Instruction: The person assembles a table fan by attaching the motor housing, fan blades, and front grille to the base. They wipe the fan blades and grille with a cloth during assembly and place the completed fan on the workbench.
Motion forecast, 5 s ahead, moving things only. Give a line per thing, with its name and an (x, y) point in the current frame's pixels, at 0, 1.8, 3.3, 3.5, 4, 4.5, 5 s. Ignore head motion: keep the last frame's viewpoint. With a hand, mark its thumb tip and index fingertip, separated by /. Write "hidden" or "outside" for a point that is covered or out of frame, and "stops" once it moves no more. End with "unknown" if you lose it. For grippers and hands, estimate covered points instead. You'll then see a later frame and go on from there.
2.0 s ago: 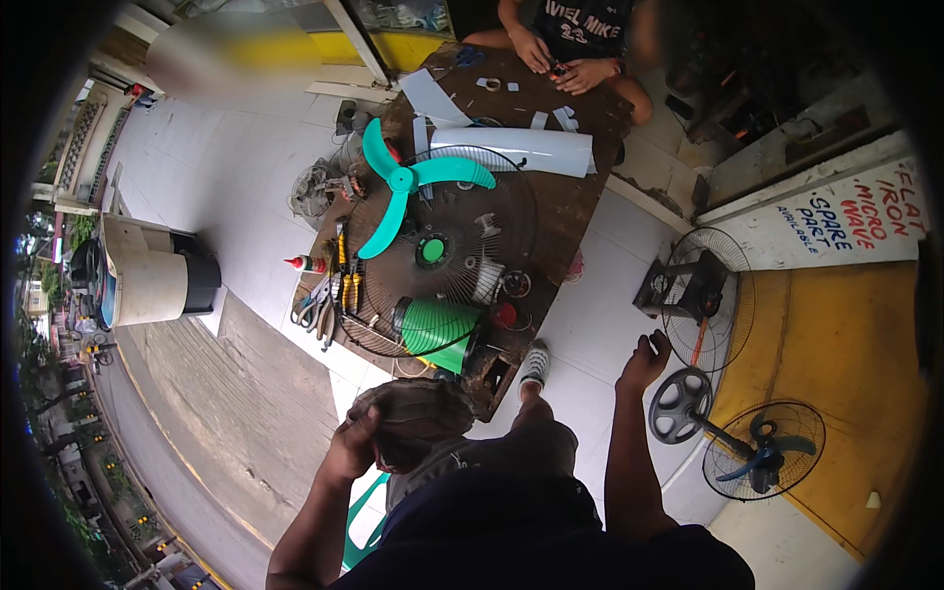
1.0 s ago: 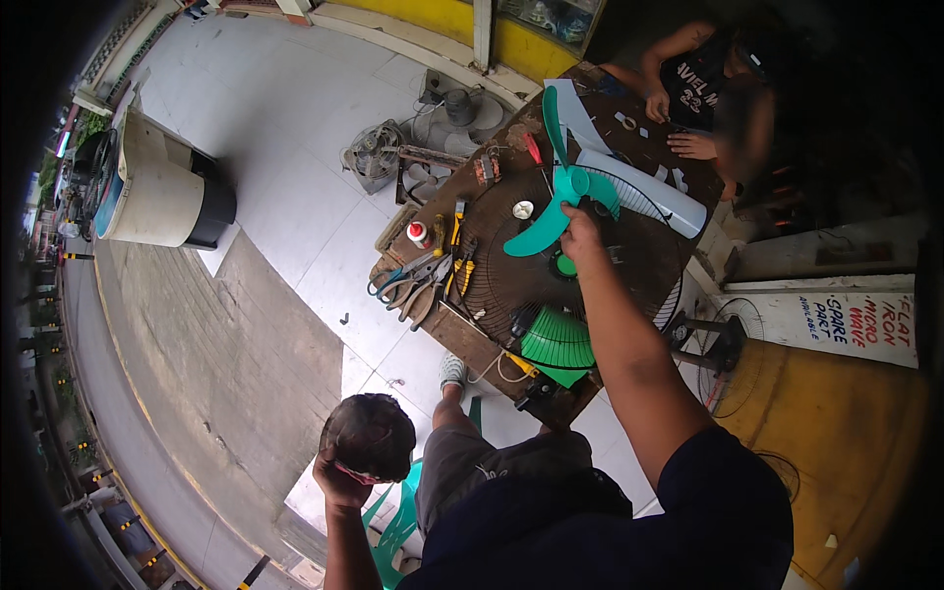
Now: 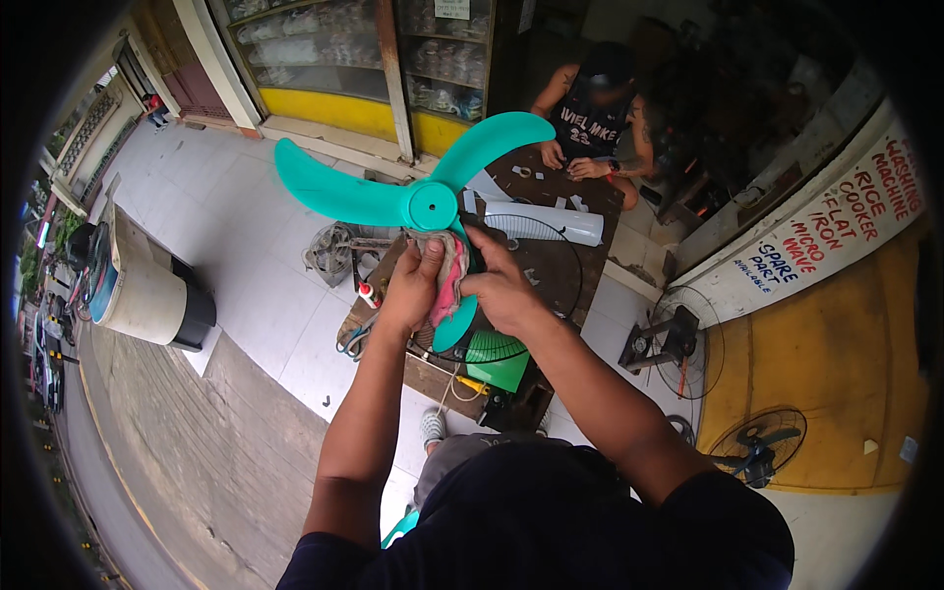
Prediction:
teal three-blade fan propeller: (432, 206) (504, 198) (433, 332) (448, 354) (491, 248) (461, 172) (445, 205)
gray and pink cloth: (445, 274) (406, 323) (434, 339) (470, 356) (303, 353) (424, 407) (340, 287)
left hand: (435, 240)/(450, 242) (342, 292)/(379, 278) (452, 375)/(411, 323) (461, 382)/(426, 344) (323, 360)/(316, 339) (438, 378)/(429, 378) (310, 273)/(321, 258)
right hand: (460, 282)/(448, 234) (537, 175)/(505, 169) (453, 350)/(445, 294) (484, 357)/(474, 300) (519, 223)/(506, 216) (492, 133)/(459, 156) (462, 226)/(442, 233)

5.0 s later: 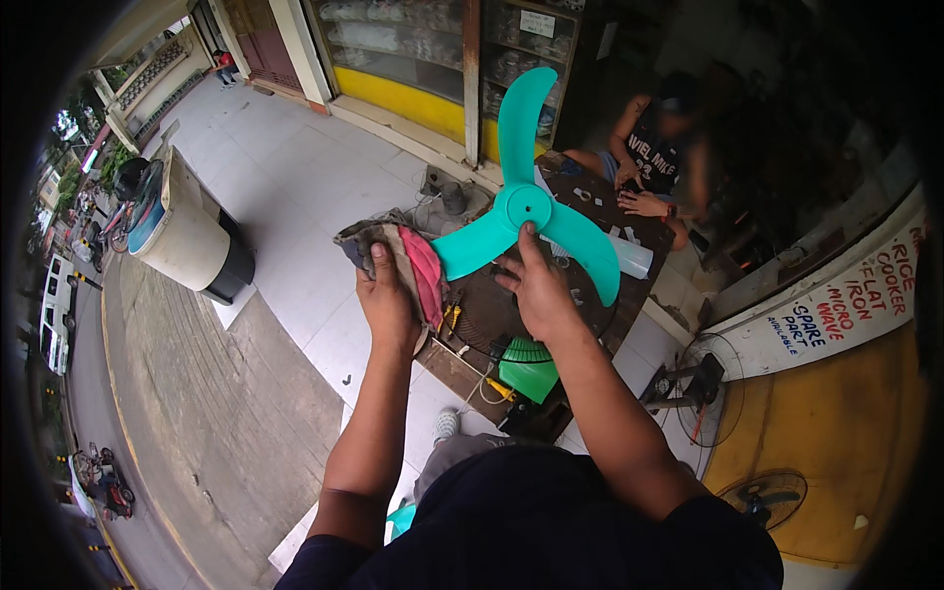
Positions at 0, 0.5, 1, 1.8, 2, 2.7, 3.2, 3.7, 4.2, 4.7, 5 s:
teal three-blade fan propeller: (524, 208) (477, 270) (513, 326) (543, 288) (571, 310) (650, 210) (564, 245) (550, 330) (553, 319) (571, 338) (626, 339)
gray and pink cloth: (403, 265) (418, 204) (300, 182) (478, 257) (378, 165) (492, 391) (452, 240) (473, 230) (494, 276) (507, 303) (559, 333)
left hand: (378, 246)/(389, 234) (402, 176)/(410, 176) (300, 169)/(315, 164) (477, 233)/(486, 238) (369, 148)/(385, 147) (511, 367)/(499, 367) (431, 213)/(459, 208) (465, 204)/(468, 205) (494, 250)/(496, 244) (502, 309)/(494, 251) (537, 349)/(522, 299)
right hand: (534, 231)/(510, 235) (493, 260)/(493, 254) (516, 315)/(511, 303) (528, 272)/(523, 281) (567, 276)/(542, 280) (651, 174)/(620, 174) (537, 292)/(546, 262) (597, 328)/(557, 299) (541, 311)/(548, 284) (566, 346)/(573, 306) (619, 357)/(619, 300)

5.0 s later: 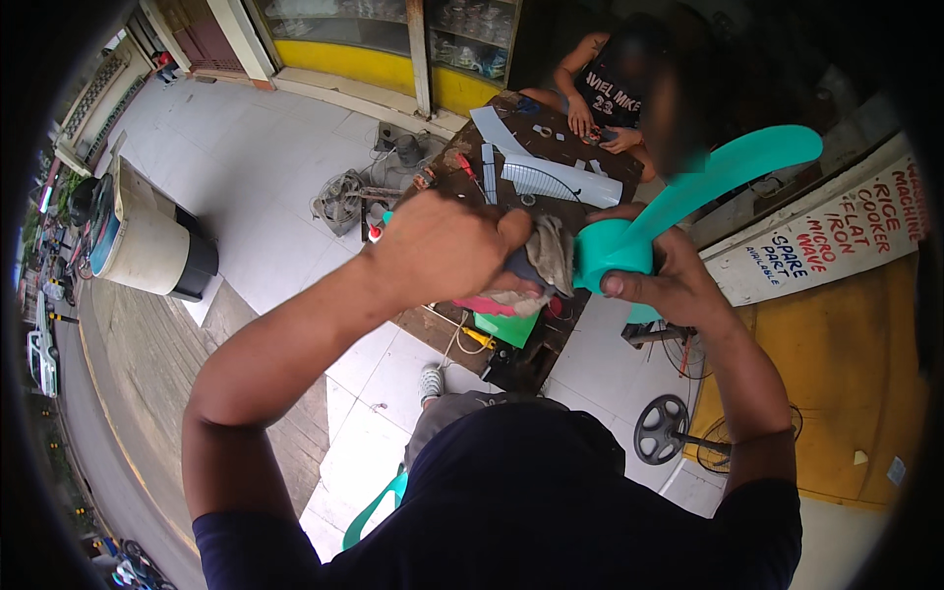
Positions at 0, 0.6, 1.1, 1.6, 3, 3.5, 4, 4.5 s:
teal three-blade fan propeller: (612, 257) (739, 380) (694, 341) (680, 335) (679, 297) (679, 297) (679, 297) hidden
gray and pink cloth: (531, 267) (341, 299) (441, 332) (430, 336) (497, 345) (423, 278) (328, 168) (145, 354)
black wire front grille with green center cap: (516, 240) (516, 240) (516, 240) (516, 240) (560, 201) (598, 181) (306, 243) (244, 356)
left hand: (508, 287)/(486, 234) (330, 269)/(343, 274) (425, 280)/(451, 308) (420, 303)/(433, 314) (506, 310)/(515, 316) (441, 286)/(410, 254) (334, 202)/(313, 169) (163, 353)/(152, 351)
right hand: (602, 286)/(594, 224) (751, 362)/(745, 358) (703, 334)/(702, 332) (686, 334)/(686, 334) (573, 210)/(613, 170) (697, 256)/(715, 206) (395, 239)/(375, 159) (281, 324)/(248, 273)

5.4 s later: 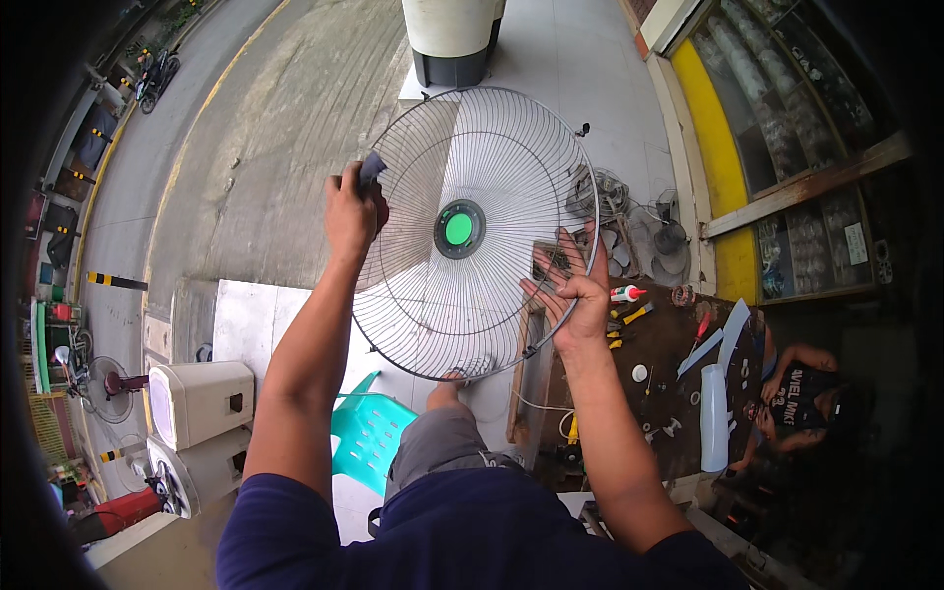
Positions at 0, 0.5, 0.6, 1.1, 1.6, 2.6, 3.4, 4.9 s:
gray and pink cloth: (372, 177) (423, 307) (325, 284) (373, 277) (226, 217) (483, 280) (346, 154) (262, 155)
black wire front grille with green center cap: (459, 229) (509, 195) (519, 181) (460, 172) (417, 242) (485, 180) (472, 193) (435, 222)
left hand: (376, 193)/(373, 172) (405, 312)/(422, 297) (312, 273)/(324, 259) (360, 263)/(371, 255) (249, 202)/(235, 198) (467, 302)/(500, 284) (352, 179)/(349, 153) (295, 157)/(268, 153)
right hand: (563, 291)/(582, 226) (612, 260)/(629, 202) (625, 259)/(642, 208) (554, 322)/(567, 253) (559, 264)/(556, 207) (605, 258)/(621, 188) (582, 285)/(602, 209) (576, 329)/(592, 244)

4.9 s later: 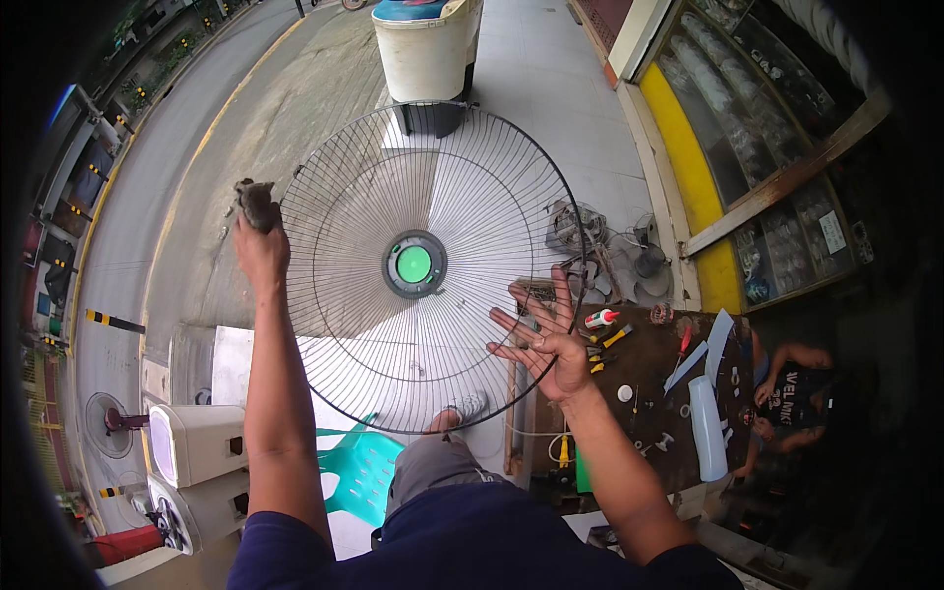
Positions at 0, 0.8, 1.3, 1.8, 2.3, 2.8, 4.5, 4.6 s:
gray and pink cloth: (257, 205) (359, 155) (278, 321) (316, 342) (285, 339) (291, 341) (544, 338) (549, 372)
black wire front grille with green center cap: (415, 264) (415, 264) (501, 249) (443, 276) (431, 265) (452, 272) (663, 411) (678, 416)
left hand: (286, 208)/(262, 203) (389, 164)/(354, 142) (275, 307)/(292, 305) (246, 363)/(297, 312) (284, 375)/(283, 341) (295, 375)/(287, 330) (553, 334)/(553, 336) (569, 372)/(566, 368)
right hand: (538, 347)/(551, 270) (545, 369)/(560, 273) (600, 341)/(619, 282) (566, 366)/(585, 312) (626, 248)/(633, 231) (595, 244)/(610, 258) (672, 516)/(673, 501) (672, 517)/(667, 504)

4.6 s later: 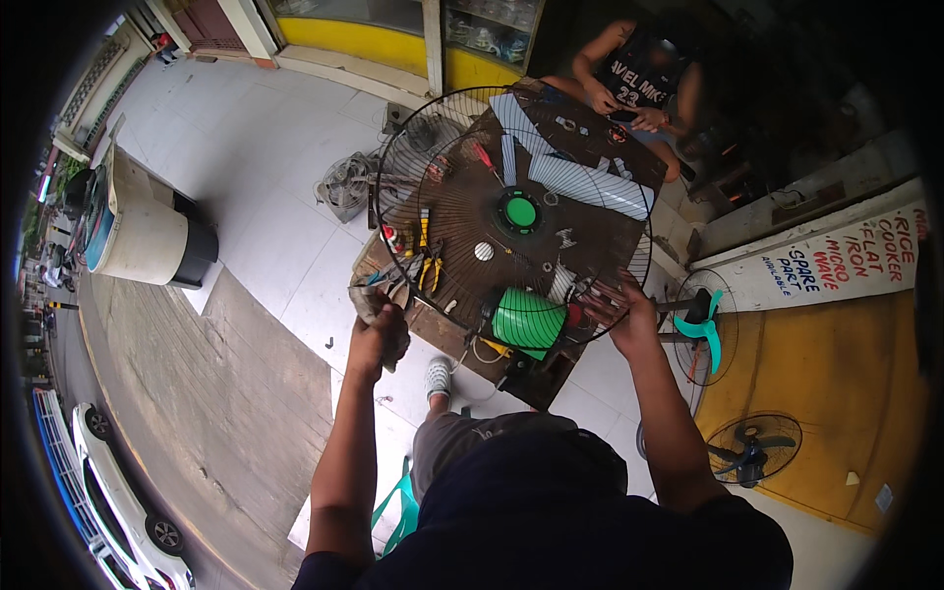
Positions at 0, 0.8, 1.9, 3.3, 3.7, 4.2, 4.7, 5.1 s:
gray and pink cloth: (381, 319) (443, 267) stops
black wire front grille with green center cap: (519, 211) (500, 201) (510, 204) stops
green fan motor housing: (527, 322) (527, 322) (515, 321) (554, 344) (568, 356) (562, 357) (531, 369) (517, 375)
left hand: (385, 304)/(388, 301) (417, 344)/(407, 334) (510, 378)/(491, 345) (518, 380)/(519, 366) (533, 398)/(530, 385) (528, 403)/(528, 387) (513, 416)/(511, 409) (510, 424)/(501, 412)
right hand: (627, 280)/(612, 274) (555, 259)/(546, 254) (544, 345)/(542, 358) (598, 350)/(589, 354) (601, 340)/(582, 341) (585, 345)/(576, 344) (670, 368)/(662, 370) (677, 370)/(671, 371)

